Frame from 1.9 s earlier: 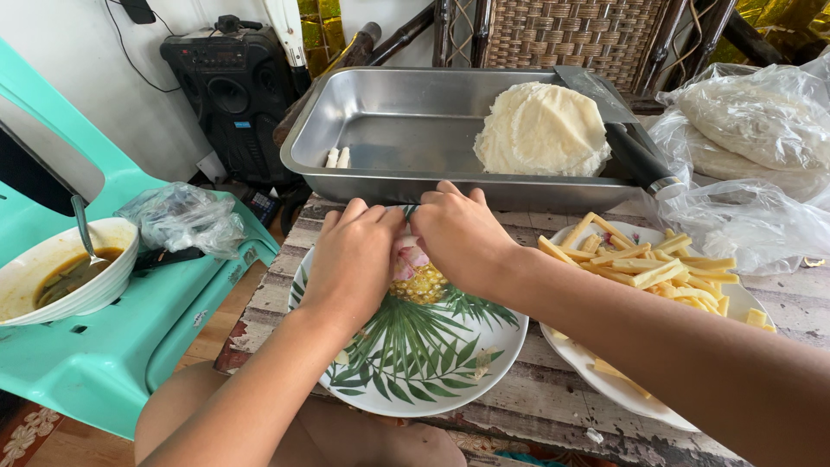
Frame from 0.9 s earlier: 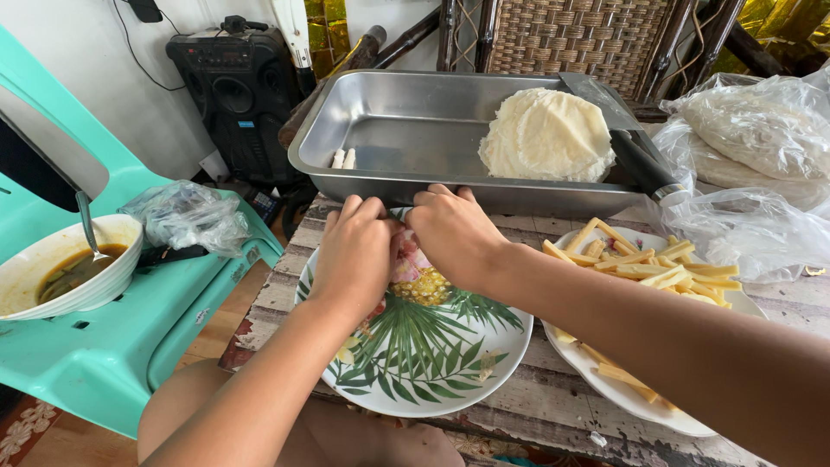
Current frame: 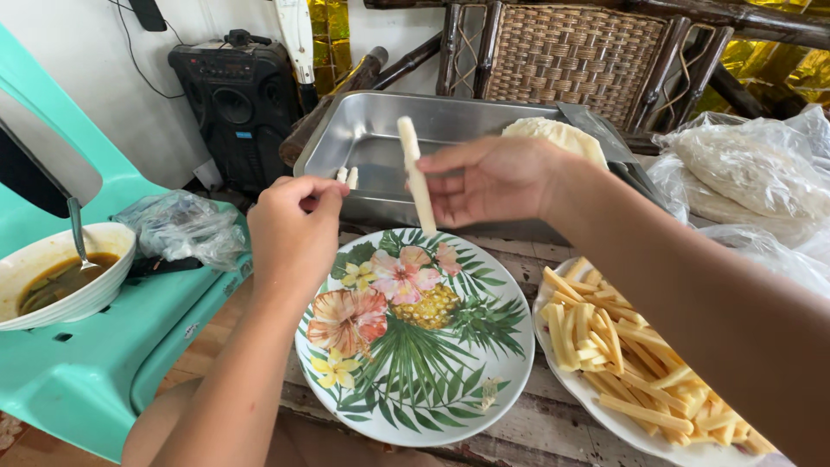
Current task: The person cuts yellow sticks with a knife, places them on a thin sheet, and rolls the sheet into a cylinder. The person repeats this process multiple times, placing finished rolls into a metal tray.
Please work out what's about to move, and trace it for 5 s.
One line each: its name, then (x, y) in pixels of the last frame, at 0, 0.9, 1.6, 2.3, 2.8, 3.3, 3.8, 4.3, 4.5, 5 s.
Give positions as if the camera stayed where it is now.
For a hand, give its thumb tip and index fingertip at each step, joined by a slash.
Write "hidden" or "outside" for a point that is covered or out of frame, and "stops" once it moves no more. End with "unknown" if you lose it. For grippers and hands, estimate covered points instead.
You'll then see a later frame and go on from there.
finished white roll: (416, 175) (355, 178) (367, 182) stops
thin translucent wrapper sheet: hidden hidden hidden (556, 164) (560, 163) (550, 157) (568, 127) (431, 210) (413, 192) (429, 336)
left hand: (331, 193)/(342, 188) (319, 173)/(324, 172) (342, 173)/(330, 170) (531, 157)/(517, 163) (531, 152)/(524, 156) (552, 111)/(558, 105) (528, 74)/(521, 83) (408, 181)/(408, 163) (374, 225)/(370, 219) (397, 377)/(418, 376)
right hand: (429, 164)/(423, 169) (362, 183)/(362, 184) (380, 193)/(379, 193) (593, 164)/(598, 149) (627, 177)/(629, 166) (568, 141)/(578, 130) (600, 35)/(568, 59) (445, 148)/(434, 162) (450, 201)/(441, 197) (505, 389)/(478, 381)

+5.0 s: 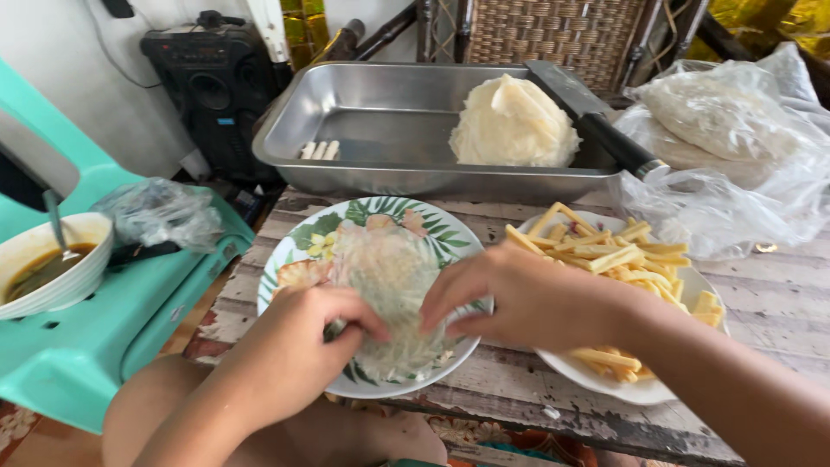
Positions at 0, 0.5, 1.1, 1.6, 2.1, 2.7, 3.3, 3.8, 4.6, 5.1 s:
thin translucent wrapper sheet: (389, 292) (412, 306) (399, 301) (387, 302) (382, 297) (389, 283) (386, 277) (387, 275) stops
yellow cheese stick: hidden (512, 239) (506, 199) (380, 324) (384, 339) hidden hidden hidden hidden hidden
left hand: (361, 333)/(382, 331) (429, 264)/(439, 259) (388, 319)/(392, 307) (376, 380)/(372, 359) (369, 380)/(368, 369) (374, 330)/(377, 319) (377, 337)/(384, 329) (388, 341)/(383, 336) (382, 333)/(378, 329) (387, 325)/(377, 326)
right hand: (462, 337)/(437, 332) (519, 245)/(536, 238) (500, 184)/(492, 180) (402, 324)/(387, 308) (404, 335)/(393, 321) (411, 343)/(403, 319) (411, 339)/(406, 327) (406, 341)/(411, 331) (407, 331)/(403, 321) (404, 331)/(402, 319)

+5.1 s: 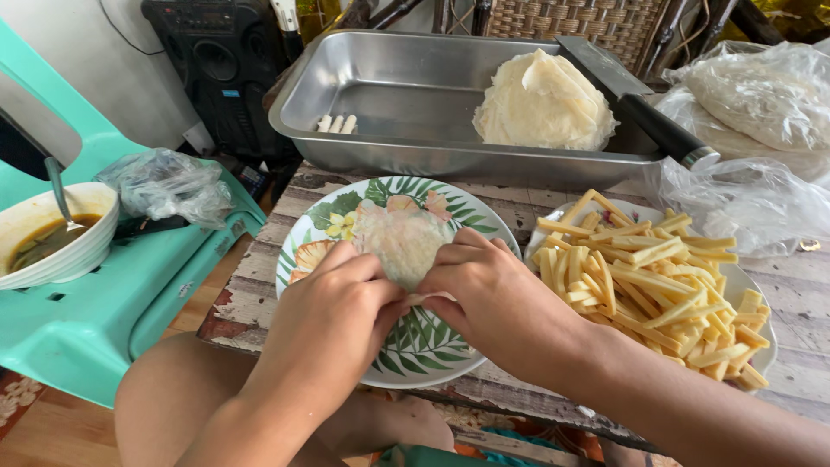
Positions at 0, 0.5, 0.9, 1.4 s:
left hand: (406, 305)/(395, 305) (403, 300)/(387, 299) (394, 289)/(385, 287) (394, 280)/(384, 279)
right hand: (424, 311)/(421, 299) (422, 302)/(418, 298) (426, 293)/(423, 287) (428, 284)/(423, 280)

